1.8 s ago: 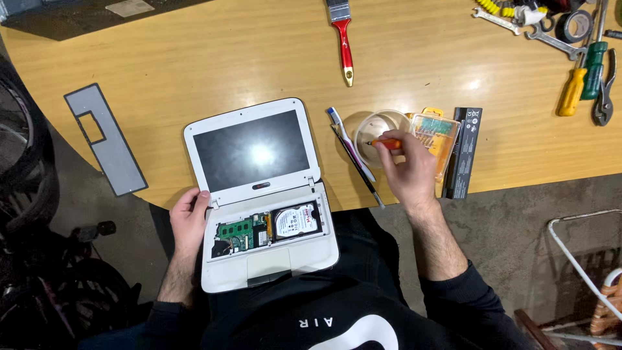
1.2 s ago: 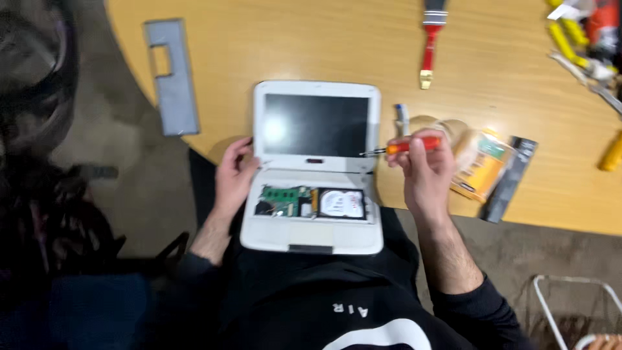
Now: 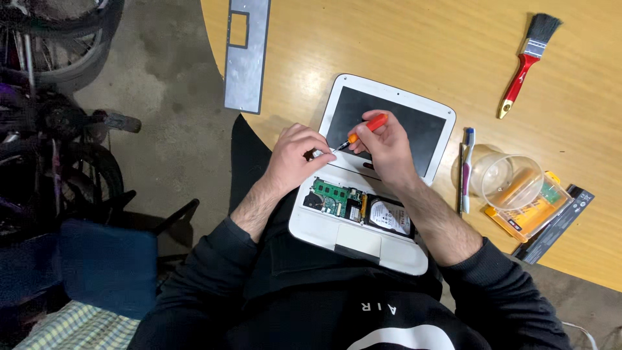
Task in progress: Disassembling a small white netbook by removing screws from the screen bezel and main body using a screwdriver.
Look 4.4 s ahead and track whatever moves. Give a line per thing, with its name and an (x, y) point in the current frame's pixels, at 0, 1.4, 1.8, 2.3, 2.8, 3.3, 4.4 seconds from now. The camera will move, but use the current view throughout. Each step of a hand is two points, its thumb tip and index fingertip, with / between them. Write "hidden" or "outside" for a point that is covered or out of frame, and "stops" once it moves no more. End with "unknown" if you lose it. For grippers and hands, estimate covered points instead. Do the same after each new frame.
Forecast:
orange-handled precision screwdriver: (363, 130) (354, 142) (347, 146) (343, 147) (357, 135) stops
left hand: (332, 155)/(328, 153) (319, 160)/(314, 128) (326, 165)/(320, 129) stops
right hand: (361, 128)/(366, 118) (346, 146)/(355, 133) (338, 152)/(346, 139) (337, 155)/(340, 140) (352, 140)/(362, 120) (350, 142)/(361, 122) (348, 144)/(358, 127)

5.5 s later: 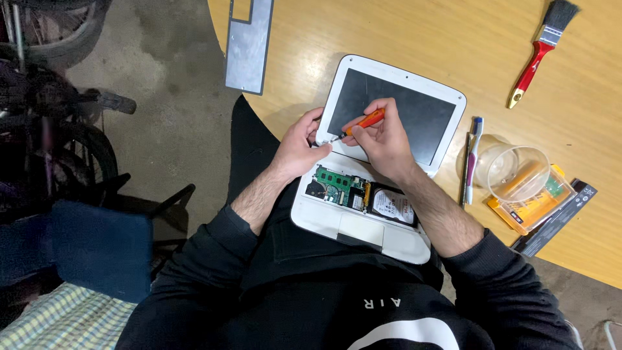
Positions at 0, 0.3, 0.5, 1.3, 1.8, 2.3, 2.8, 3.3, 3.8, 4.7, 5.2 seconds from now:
orange-handled precision screwdriver: (360, 123) (360, 124) (360, 124) hidden hidden hidden (334, 140) hidden hidden hidden hidden
right hand: (354, 130)/(366, 112) (354, 132)/(366, 115) (353, 132)/(365, 116) (339, 143)/(353, 152) (349, 148)/(356, 157) (342, 140)/(350, 148) (347, 138)/(344, 123) (343, 140)/(353, 139) (335, 134)/(350, 135) (342, 134)/(353, 136) (334, 134)/(342, 131)

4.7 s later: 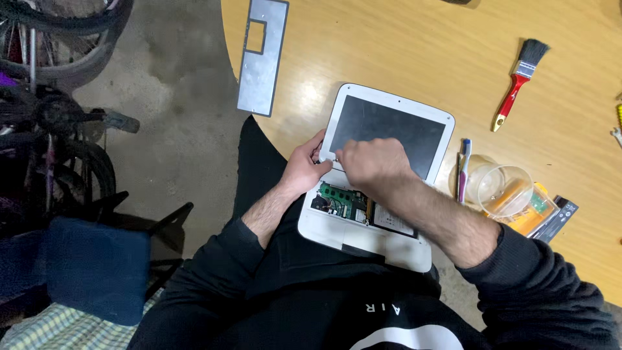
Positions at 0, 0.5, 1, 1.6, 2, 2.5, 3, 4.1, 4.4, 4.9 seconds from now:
orange-handled precision screwdriver: hidden hidden hidden hidden hidden (346, 161) (450, 228) (532, 208) (547, 210) (518, 185)
left hand: (333, 163)/(328, 130) (332, 163)/(326, 130) (333, 162)/(326, 130) (335, 161)/(329, 128) (335, 161)/(328, 129) (339, 161)/(331, 129) (339, 153)/(336, 123) (339, 150)/(330, 120) (386, 134)/(397, 110) (429, 121)/(435, 120)
right hand: (348, 152)/(357, 155) (341, 152)/(347, 150) (335, 155)/(347, 156) (342, 151)/(350, 159) (343, 154)/(346, 158) (349, 162)/(353, 162) (441, 225)/(452, 219) (523, 200)/(532, 198) (540, 199)/(547, 200) (526, 183)/(523, 180)

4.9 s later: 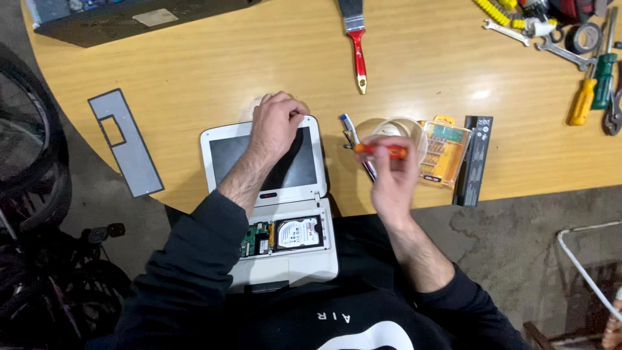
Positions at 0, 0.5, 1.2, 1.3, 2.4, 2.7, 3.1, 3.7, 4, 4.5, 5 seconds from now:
orange-handled precision screwdriver: (377, 150) (337, 119) (334, 122) (334, 123) (328, 123) (329, 124) (329, 125) (330, 127) (328, 128) (326, 128) (310, 114)
left hand: (302, 117)/(305, 114) (301, 118)/(302, 113) (274, 141)/(267, 122) (273, 142)/(267, 122) (304, 123)/(305, 113) (300, 121)/(304, 113) (300, 122)/(303, 113) (299, 121)/(303, 114) (300, 121)/(303, 113) (302, 118)/(304, 113) (305, 117)/(306, 113)
right hand: (381, 144)/(380, 142) (329, 116)/(340, 111) (333, 119)/(340, 116) (333, 119)/(340, 116) (326, 121)/(334, 117) (328, 121)/(335, 118) (327, 122)/(334, 119) (329, 124)/(335, 122) (325, 125)/(332, 124) (323, 125)/(331, 124) (314, 116)/(312, 112)

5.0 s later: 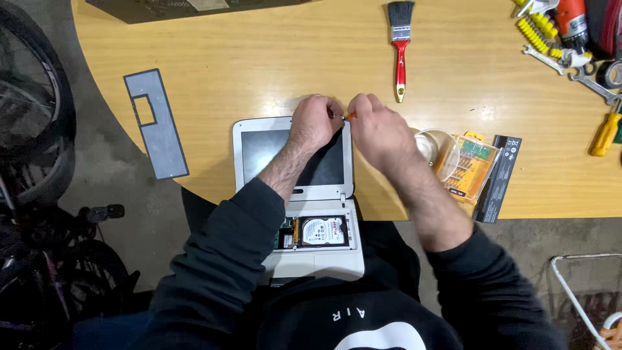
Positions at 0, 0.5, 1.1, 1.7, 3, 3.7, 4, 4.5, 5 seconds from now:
left hand: (341, 118)/(342, 115) (341, 116)/(342, 120) (329, 140)/(335, 129) (336, 145)/(339, 128) (336, 149)/(340, 127) (337, 148)/(340, 126) (338, 151)/(341, 126) (337, 153)/(340, 126) (337, 154)/(334, 133)
right hand: (357, 118)/(354, 114) (360, 111)/(358, 112) (357, 108)/(359, 111) (349, 112)/(356, 114) (350, 111)/(355, 109) (356, 108)/(363, 113) (352, 111)/(363, 117) (350, 110)/(359, 109) (334, 117)/(353, 109)

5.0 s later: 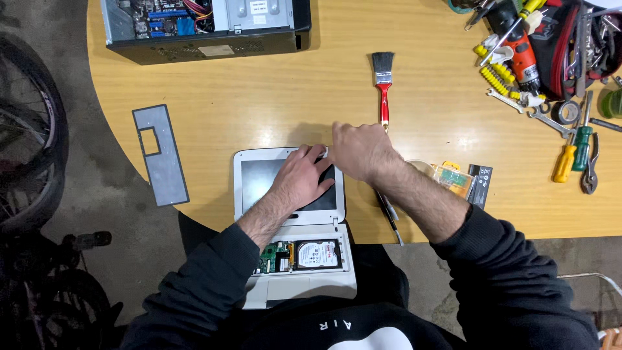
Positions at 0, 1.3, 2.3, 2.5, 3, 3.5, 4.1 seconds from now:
orange-handled precision screwdriver: hidden (435, 195) (440, 186) (417, 193) (282, 150) (267, 142) (264, 145)
left hand: (332, 183)/(329, 163) (350, 194)/(348, 168) (238, 194)/(232, 173) (233, 196)/(228, 175) (240, 175)/(239, 173) (238, 169)/(241, 159) (239, 169)/(242, 159)
right hand: (329, 150)/(345, 143) (430, 194)/(435, 189) (445, 182)/(454, 177) (428, 188)/(437, 176) (275, 149)/(280, 131) (265, 141)/(267, 125) (262, 144)/(264, 130)

